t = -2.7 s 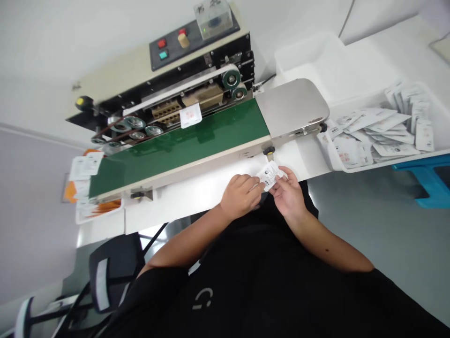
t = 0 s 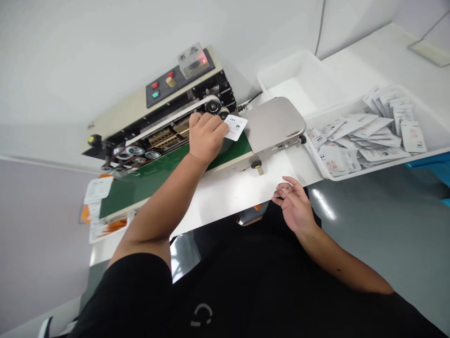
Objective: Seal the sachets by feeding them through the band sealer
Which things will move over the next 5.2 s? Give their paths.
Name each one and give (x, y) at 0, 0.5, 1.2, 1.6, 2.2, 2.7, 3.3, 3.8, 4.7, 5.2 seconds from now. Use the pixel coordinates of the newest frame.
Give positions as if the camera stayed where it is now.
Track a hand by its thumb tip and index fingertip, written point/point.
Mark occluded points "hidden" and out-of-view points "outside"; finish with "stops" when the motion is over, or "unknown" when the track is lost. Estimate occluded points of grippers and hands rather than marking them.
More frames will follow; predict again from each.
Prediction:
white sachet: (234, 127) (220, 119) (108, 186) stops
small stack of white sachets: hidden hidden hidden hidden (341, 132) (361, 101) (407, 93) (249, 204) (249, 203) (264, 203)
left hand: (226, 125)/(223, 133) (219, 121)/(217, 126) (226, 206)/(218, 202) (226, 216)/(223, 218) (222, 221)/(221, 226) (226, 221)/(226, 225) (237, 221)/(236, 225) (253, 218)/(240, 187) (237, 218)/(240, 214) (216, 150)/(222, 150)
right hand: (284, 190)/(285, 180) (283, 189)/(284, 180) (284, 197)/(285, 186) (359, 149)/(364, 132) (332, 130)/(333, 129) (360, 108)/(365, 99) (398, 100)/(419, 81) (251, 204)/(253, 193) (261, 190)/(253, 188) (269, 194)/(263, 191)

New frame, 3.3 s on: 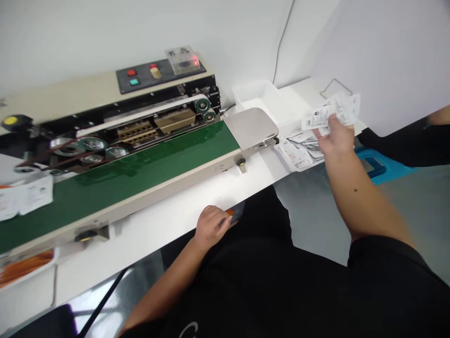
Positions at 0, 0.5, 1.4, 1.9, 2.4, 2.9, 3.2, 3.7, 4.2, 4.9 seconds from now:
small stack of white sachets: (330, 114) (244, 193) (240, 196) (251, 197) (263, 192) (260, 192) (251, 194) (225, 203) (211, 209) (202, 210)
white sachet: hidden hidden hidden (215, 142) (199, 121) (158, 140) stops
left hand: (229, 216)/(229, 220) (249, 205)/(236, 178) (233, 209)/(235, 205) (217, 140)/(220, 141) (206, 122)/(209, 126) (220, 157)/(215, 153) (244, 194)/(235, 183) (221, 197)/(221, 194) (204, 206)/(207, 201) (199, 207)/(201, 202)
right hand: (327, 117)/(335, 108) (246, 193)/(245, 185) (249, 184)/(240, 183) (255, 187)/(248, 186) (268, 183)/(261, 180) (265, 182)/(258, 180) (252, 184)/(247, 183) (226, 217)/(233, 181) (220, 213)/(215, 205) (230, 212)/(219, 209)

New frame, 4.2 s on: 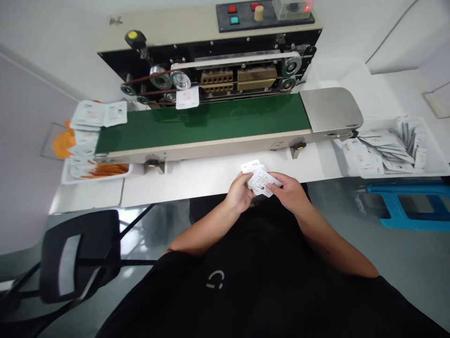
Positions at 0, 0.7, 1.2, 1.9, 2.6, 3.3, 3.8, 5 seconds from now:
small stack of white sachets: (258, 178) (248, 177) (248, 178) (244, 176) (255, 173) (256, 180) (250, 177) (253, 168)
white sachet: hidden (271, 187) (317, 112) (289, 85) (110, 105) stops
white sachet: hidden hidden hidden hidden hidden (274, 175) (315, 87) (251, 89)
left hand: (254, 173)/(254, 170) (249, 172)/(247, 169) (246, 171)/(243, 169) (240, 169)/(239, 167) (256, 167)/(254, 164) (259, 171)/(261, 173) (253, 169)/(253, 170) (256, 169)/(254, 165)
right hand: (266, 185)/(262, 176) (276, 188)/(266, 182) (327, 121)/(326, 119) (299, 97)/(299, 89) (266, 185)/(255, 181) (273, 175)/(269, 174) (315, 96)/(320, 94) (275, 163)/(274, 157)

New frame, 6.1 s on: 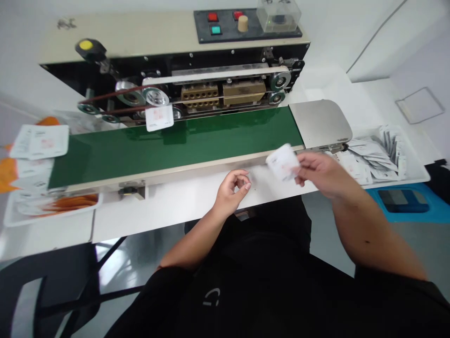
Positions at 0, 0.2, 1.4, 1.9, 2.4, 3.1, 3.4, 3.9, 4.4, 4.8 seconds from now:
small stack of white sachets: (283, 163) (308, 110) (65, 141) stops
bunch of white sachets: hidden hidden (400, 147) (398, 141) (357, 158) (283, 188) (271, 184) (264, 182) (262, 183) (262, 192)
left hand: (250, 185)/(247, 174) (250, 189)/(248, 184) (251, 192)/(251, 190) (254, 194)/(253, 192) (259, 195)/(258, 195) (273, 192)/(266, 180) (267, 190)/(260, 179) (262, 187)/(257, 179) (260, 191)/(258, 185) (260, 195)/(259, 186)
right hand: (289, 169)/(288, 169) (311, 117)/(312, 117) unknown

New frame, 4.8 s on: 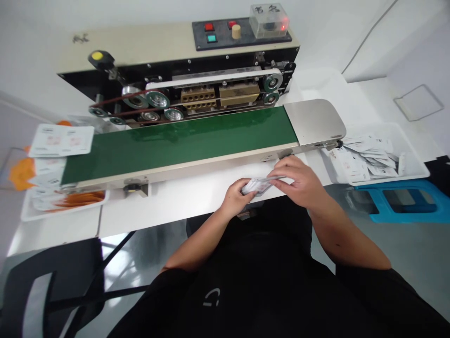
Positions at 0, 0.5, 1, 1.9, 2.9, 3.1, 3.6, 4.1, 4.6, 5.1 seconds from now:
bunch of white sachets: (256, 186) (253, 185) (252, 185) (250, 184) (258, 190) (252, 188) (231, 184) stops
white sachet: (276, 178) (316, 114) (288, 99) (244, 106) (244, 106) (244, 106) (244, 106) (244, 106) hidden hidden
white sachet: hidden hidden hidden hidden hidden (265, 181) (280, 172) (306, 107) (282, 98) (83, 140)
left hand: (257, 192)/(256, 184) (255, 192)/(253, 183) (255, 191)/(253, 184) (253, 191)/(251, 183) (264, 187)/(259, 178) (255, 183)/(252, 177) (237, 181)/(236, 172) (237, 184)/(237, 177) stops
right hand: (268, 180)/(265, 180) (316, 121)/(321, 108) (299, 105)/(296, 109) (271, 154)/(278, 149) (263, 192)/(265, 182) (267, 190)/(264, 183) (283, 178)/(283, 176) (310, 118)/(313, 108) (283, 105)/(286, 97) (278, 149)/(279, 143)

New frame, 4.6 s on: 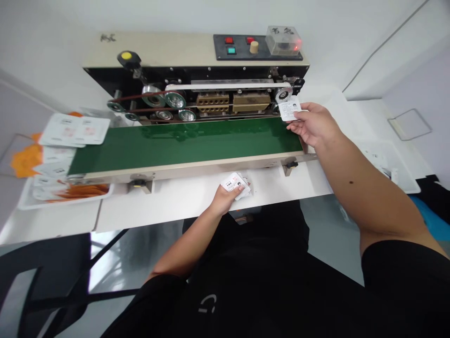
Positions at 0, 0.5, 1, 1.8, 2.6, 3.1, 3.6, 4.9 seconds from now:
bunch of white sachets: (236, 184) (236, 185) (252, 189) (255, 190) (234, 187) (236, 188) stops
white sachet: (290, 109) (99, 132) stops
white sachet: hidden hidden hidden (271, 190) (314, 144) (299, 111) (271, 113) (271, 113)
left hand: (244, 187)/(242, 179) (243, 186)/(242, 179) (260, 189)/(257, 184) (261, 191)/(257, 186) (243, 194)/(239, 186) stops
right hand: (291, 115)/(293, 109) (286, 156)/(287, 150) (260, 197)/(256, 191) (270, 197)/(268, 195) (313, 149)/(312, 149) (302, 116)/(300, 116) (291, 111)/(293, 112) (276, 174)/(274, 174)

